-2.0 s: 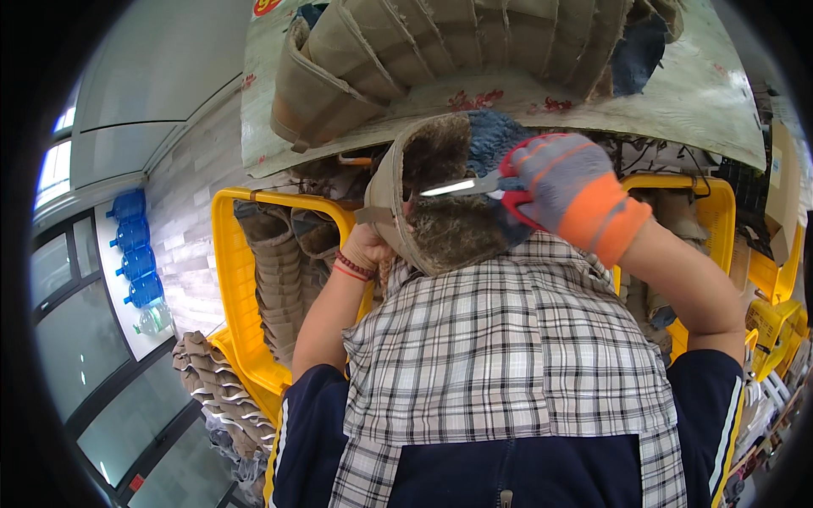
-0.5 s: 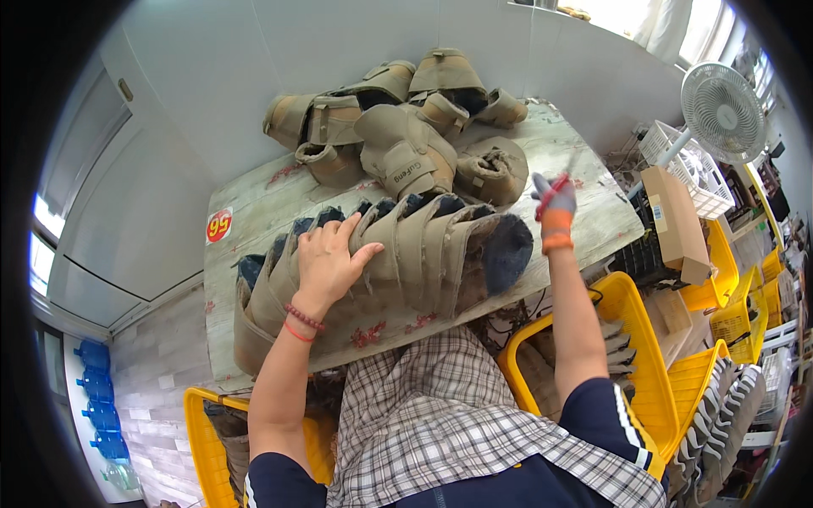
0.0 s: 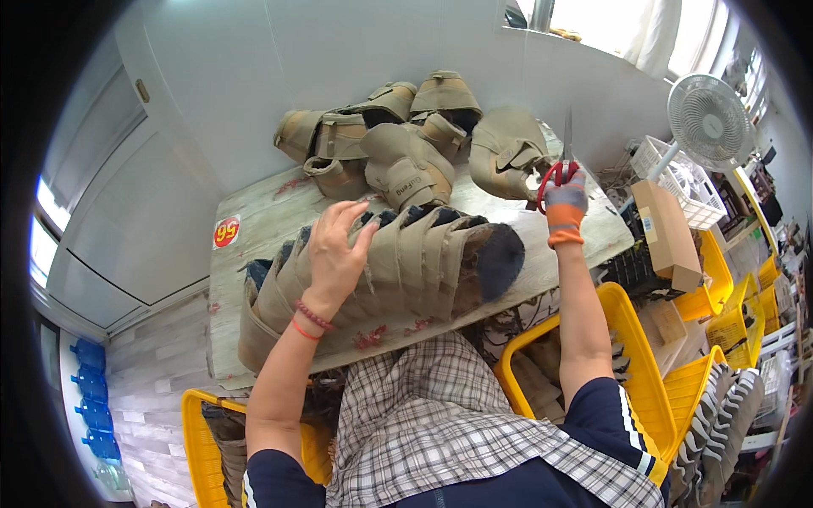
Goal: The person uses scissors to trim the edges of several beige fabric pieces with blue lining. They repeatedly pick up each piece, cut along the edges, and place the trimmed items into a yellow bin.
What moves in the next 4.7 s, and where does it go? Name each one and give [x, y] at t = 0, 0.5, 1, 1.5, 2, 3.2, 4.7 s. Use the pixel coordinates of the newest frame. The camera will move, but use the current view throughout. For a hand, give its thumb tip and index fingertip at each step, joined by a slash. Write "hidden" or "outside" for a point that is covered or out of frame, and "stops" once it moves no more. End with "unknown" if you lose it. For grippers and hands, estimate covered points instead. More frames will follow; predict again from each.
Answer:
red-handled scissors: [563, 165] [557, 283] [346, 378] [401, 344] [390, 400] [385, 390] [415, 374]
beige shoe upper with blue lining: [508, 154] [450, 321] [439, 325] [375, 400] [365, 404] [362, 406] [366, 399]
left hand: [377, 228]/[366, 204] [411, 409]/[427, 397] [411, 419]/[415, 381] [333, 421]/[345, 417] [328, 420]/[336, 413] [323, 415]/[326, 406] [319, 394]/[331, 376]
right hand: [551, 178]/[570, 168] [543, 301]/[559, 283] [391, 409]/[374, 376] [405, 370]/[415, 344] [407, 405]/[402, 388] [401, 391]/[403, 376] [422, 391]/[429, 370]

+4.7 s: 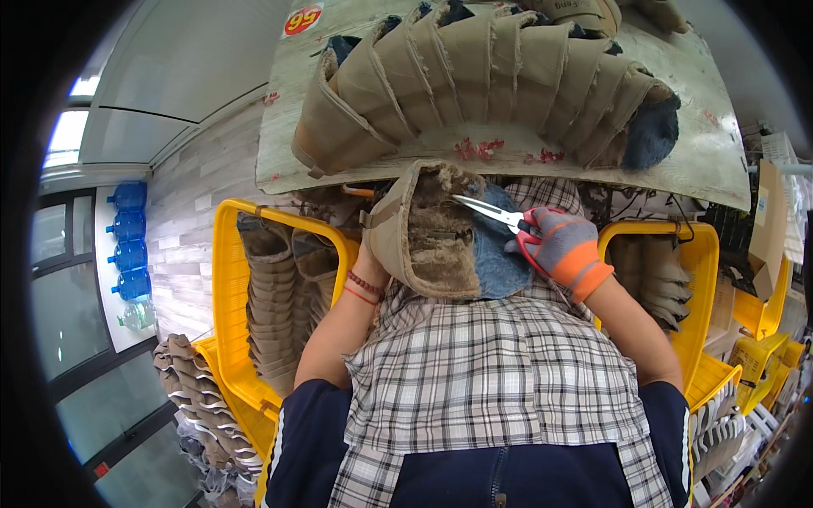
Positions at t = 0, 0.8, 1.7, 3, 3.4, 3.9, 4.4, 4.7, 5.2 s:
red-handled scissors: [514, 221] [551, 206] [504, 234] [641, 129] [671, 175] [660, 163] [594, 202] [478, 247] [460, 251]
beige shoe upper with blue lining: [445, 232] [447, 235] [443, 239] [649, 141] [655, 150] [649, 151] stops
beige shoe upper with blue lining: [574, 15] [574, 15] [574, 15] [574, 15] outside hidden [425, 214] [419, 234] [424, 244]
left hand: [387, 213]/[410, 193] [381, 208]/[407, 195] [392, 210]/[411, 195] [514, 12]/[503, 6] [572, 31]/outside outside [365, 209]/[375, 194] [360, 229]/[376, 217] [372, 264]/[381, 254]
right hand: [516, 244]/[532, 222] [523, 218]/[534, 216] [500, 263]/[531, 236] [608, 122]/[610, 107] [667, 180]/[645, 152] [655, 168]/[643, 154] [602, 223]/[616, 195] [499, 264]/[502, 239] [478, 258]/[482, 241]

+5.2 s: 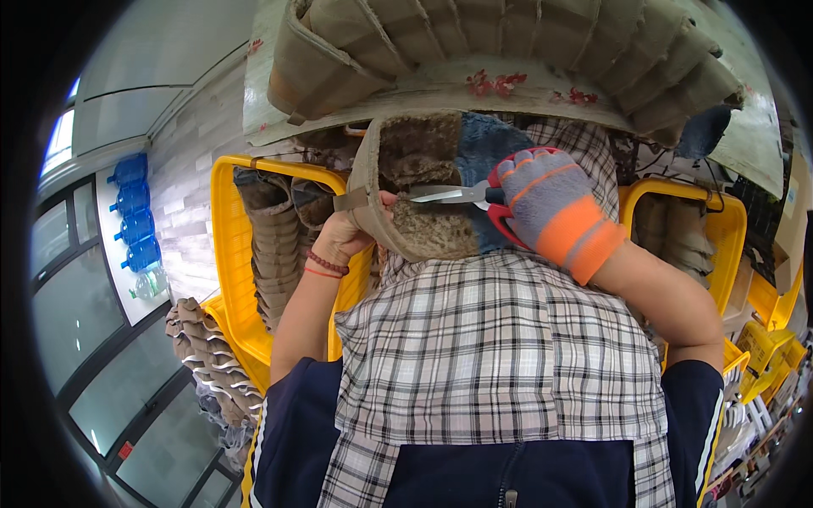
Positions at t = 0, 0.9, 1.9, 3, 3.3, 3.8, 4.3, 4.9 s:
red-handled scissors: [480, 194] [549, 169] [710, 70] [763, 181] [584, 138] [518, 197] [508, 190] [533, 144]
beige shoe upper with blue lining: [438, 185] [453, 183] [712, 92] [722, 100] stops
beige shoe upper with blue lining: hidden hidden hidden hidden [483, 112] [486, 212] [495, 199] [493, 182]
left hand: [380, 209]/[390, 197] [388, 206]/[395, 189] outside unknown
right hand: [501, 203]/[506, 183] [529, 221]/[555, 177] [669, 51]/[668, 39] [731, 181]/[737, 147] [606, 179]/[618, 144] [539, 213]/[547, 190] [531, 205]/[537, 184] [551, 158]/[563, 138]

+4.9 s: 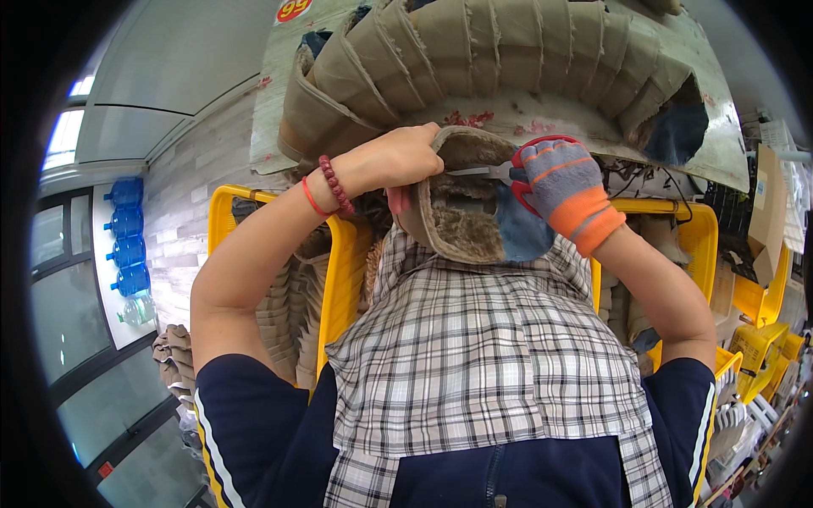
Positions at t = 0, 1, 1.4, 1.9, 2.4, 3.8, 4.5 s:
red-handled scissors: [506, 173] [557, 160] [710, 200] [710, 120] [687, 122] [458, 196] [463, 183]
beige shoe upper with blue lining: [473, 197] [546, 203] [692, 224] [684, 129] [668, 118] stops
beige shoe upper with blue lining: outside outside outside outside outside [417, 190] [424, 204]
left hand: [429, 164]/[435, 149] [485, 165]/[493, 143] [664, 210]/[683, 139] [511, 21]/outside outside [330, 218]/[354, 197] [342, 218]/[364, 202]
right hand: [521, 183]/[531, 165] [551, 172]/[534, 178] [670, 190]/[673, 177] [685, 119]/[693, 111] [678, 121]/[665, 107] [485, 204]/[488, 178] [493, 190]/[497, 164]

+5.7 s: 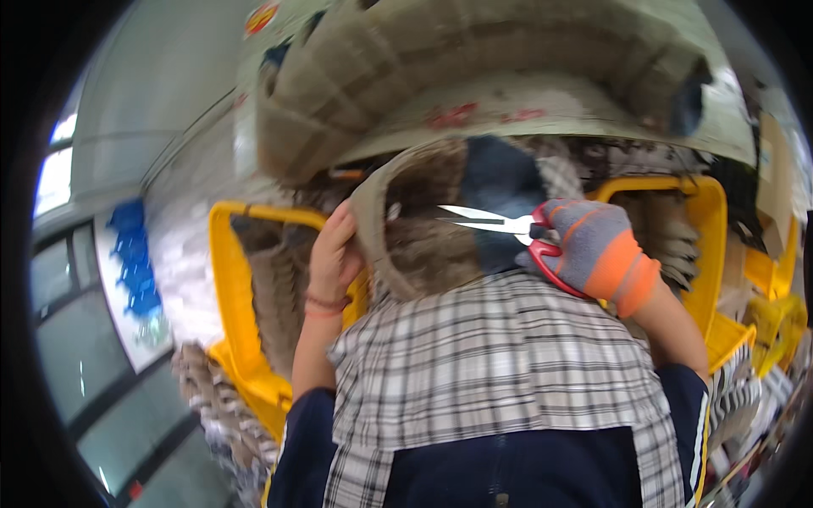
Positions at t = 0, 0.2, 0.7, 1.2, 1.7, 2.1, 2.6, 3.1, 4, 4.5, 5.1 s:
red-handled scissors: [523, 226] [695, 188] [473, 218] [459, 217] [485, 202] [727, 130] [723, 112] stops
beige shoe upper with blue lining: [445, 216] [439, 213] [435, 216] [432, 217] [432, 218] [447, 215] [591, 178] [723, 145] [690, 90] [684, 74] [662, 33]
long nested stack of beige shoe uppers: [470, 34] [470, 34] [470, 34] [470, 34] [470, 34] [470, 34] [470, 34] [470, 34] [470, 34] [456, 38] [433, 37]
left hand: [349, 218]/[367, 196] [346, 224]/[366, 202] [349, 216]/[369, 210] [352, 220]/[374, 200] [349, 221]/[374, 201] [336, 229]/[356, 205] [460, 172]/[482, 136] outside [250, 211]/[254, 211] [217, 151]/[231, 129] [226, 121]/[251, 81]
right hand: [540, 247]/[550, 222] [665, 173]/[670, 163] [503, 222]/[500, 199] [484, 220]/[483, 195] [513, 198]/[512, 178] [722, 121]/[728, 131] [722, 140]/[710, 141] [705, 105]/[705, 103] [671, 69]/[659, 44] [661, 65]/[655, 40] [613, 30]/[597, 13]

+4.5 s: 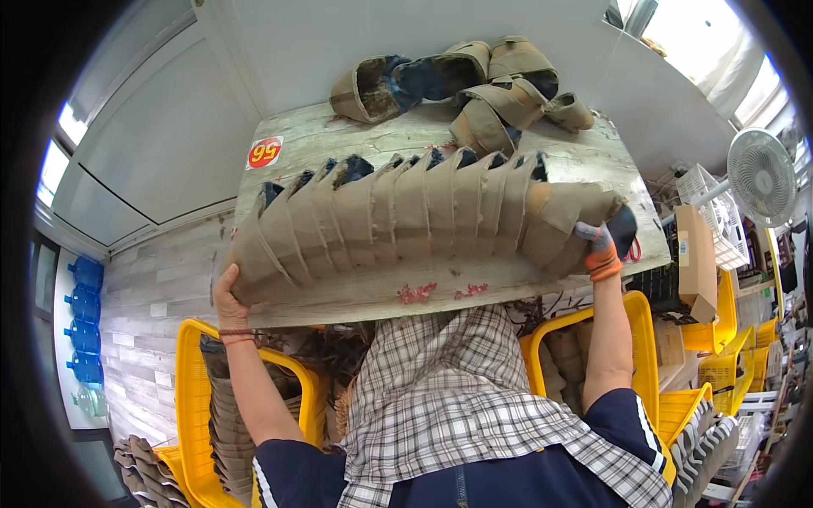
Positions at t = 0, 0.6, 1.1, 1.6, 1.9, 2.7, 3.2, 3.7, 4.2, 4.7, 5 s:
beige shoe upper with blue lining: [591, 229] [578, 207] [596, 208] [281, 260] [239, 350] hidden hidden hidden hidden hidden hidden
long nested stack of beige shoe uppers: [426, 213] [405, 210] [416, 224] [240, 398] [238, 445] [269, 433] hidden hidden hidden hidden hidden
short nested stack of beige shoe uppers: hidden hidden hidden hidden hidden hidden [610, 373] [610, 373] [606, 368] [613, 391] [632, 246]
left hand: [232, 265]/[244, 250] [254, 247]/[276, 218] [263, 284]/[282, 250] outside/[195, 502] outside [209, 441]/[200, 443] [449, 292]/[458, 275] [570, 350]/[585, 340] [582, 346]/[581, 325] [587, 386]/[597, 382] [523, 284]/[533, 262]
right hand: [574, 226]/[572, 205] [540, 209]/[531, 194] [568, 207]/[551, 188] [268, 315]/[262, 304] [228, 406]/[226, 403] [371, 355]/[361, 343] [578, 401]/[581, 406] [605, 421]/[597, 428] [597, 393]/[596, 388] [611, 435]/[605, 426] [648, 296]/[651, 269]

